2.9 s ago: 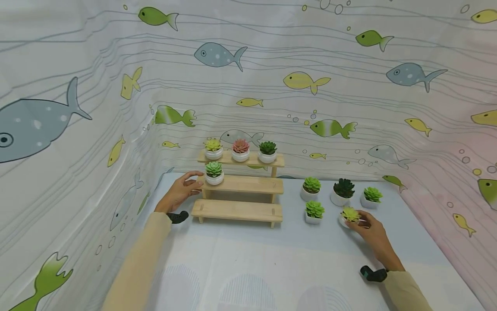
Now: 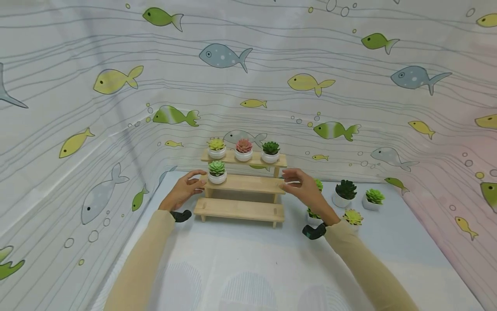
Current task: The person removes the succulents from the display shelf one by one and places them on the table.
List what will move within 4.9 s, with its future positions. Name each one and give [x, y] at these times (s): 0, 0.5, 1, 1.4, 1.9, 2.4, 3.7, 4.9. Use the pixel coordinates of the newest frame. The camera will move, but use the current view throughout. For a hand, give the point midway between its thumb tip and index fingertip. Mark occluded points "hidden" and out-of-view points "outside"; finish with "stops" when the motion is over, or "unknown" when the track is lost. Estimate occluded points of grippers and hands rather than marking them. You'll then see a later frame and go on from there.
pale green succulent in round white pot: [217, 173] [217, 173] [217, 173] [217, 173] [217, 172] [218, 172] [228, 173] [266, 173]
right hand: [277, 178] [250, 177] [230, 174] [223, 172] [215, 172] [212, 171] [223, 171] [260, 171]

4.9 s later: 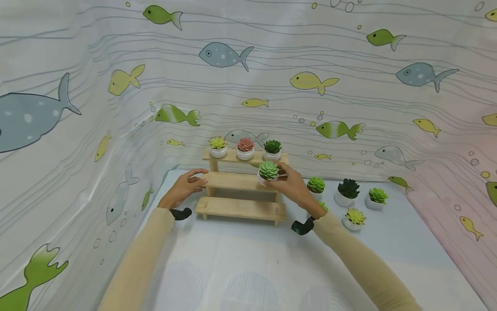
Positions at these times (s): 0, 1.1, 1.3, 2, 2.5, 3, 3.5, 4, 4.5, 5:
pale green succulent in round white pot: [268, 174] [318, 186] [326, 188] [360, 200] [381, 206] [389, 218] [391, 223] stops
right hand: [263, 172] [313, 183] [322, 185] [357, 197] [376, 207] [387, 216] stops

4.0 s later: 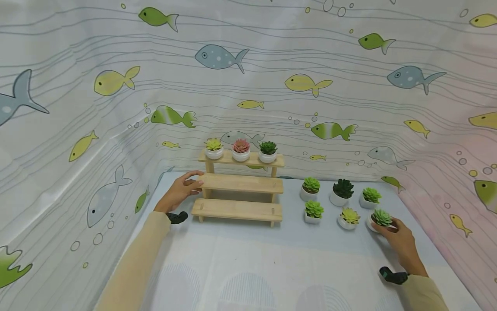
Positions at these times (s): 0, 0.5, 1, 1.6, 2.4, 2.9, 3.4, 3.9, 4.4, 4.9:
right hand: [381, 220] [380, 220] [380, 216] [376, 199] [338, 178] [316, 168] [294, 162] [276, 155] [267, 149] [264, 148]

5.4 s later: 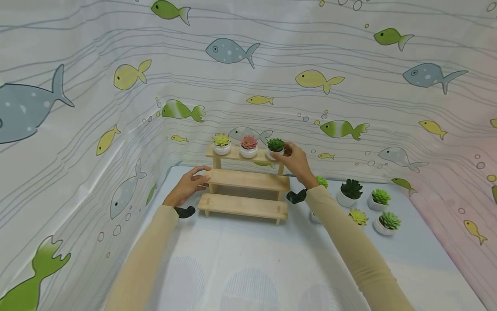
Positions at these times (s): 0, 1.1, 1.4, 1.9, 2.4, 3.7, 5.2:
dark green succulent in round white pot: [276, 149] [286, 156] [291, 162] [299, 171] [311, 186] [326, 221] [320, 238]
right hand: [271, 148] [282, 156] [288, 161] [297, 169] [309, 184] [325, 219] [318, 236]

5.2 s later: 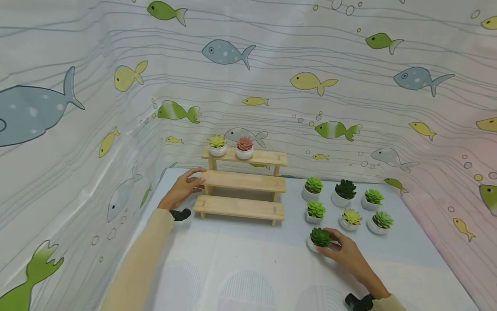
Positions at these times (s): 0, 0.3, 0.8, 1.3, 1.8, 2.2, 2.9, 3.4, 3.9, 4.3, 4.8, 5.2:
pink succulent in round white pot: [245, 149] [245, 149] [245, 149] [245, 149] [245, 149] [245, 149] [245, 149] [244, 148] [244, 148] [249, 149] [257, 154] [267, 159]
right hand: [315, 238] [316, 239] [322, 218] [307, 191] [289, 176] [272, 166] [247, 148] [240, 146] [239, 146] [244, 146] [251, 152] [261, 158]

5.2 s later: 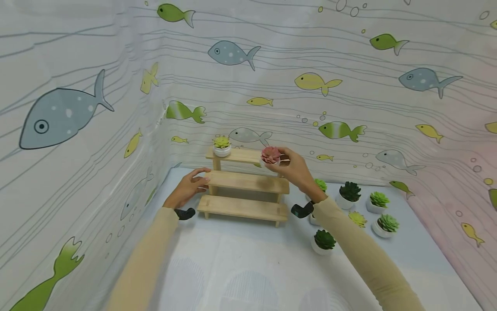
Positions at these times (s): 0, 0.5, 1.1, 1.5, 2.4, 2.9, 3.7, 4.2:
pink succulent in round white pot: [271, 158] [286, 164] [304, 174] [318, 185] [347, 216] [358, 233] [362, 247] [363, 250]
right hand: [265, 157] [280, 163] [299, 173] [314, 184] [344, 214] [355, 230] [360, 246] [362, 248]

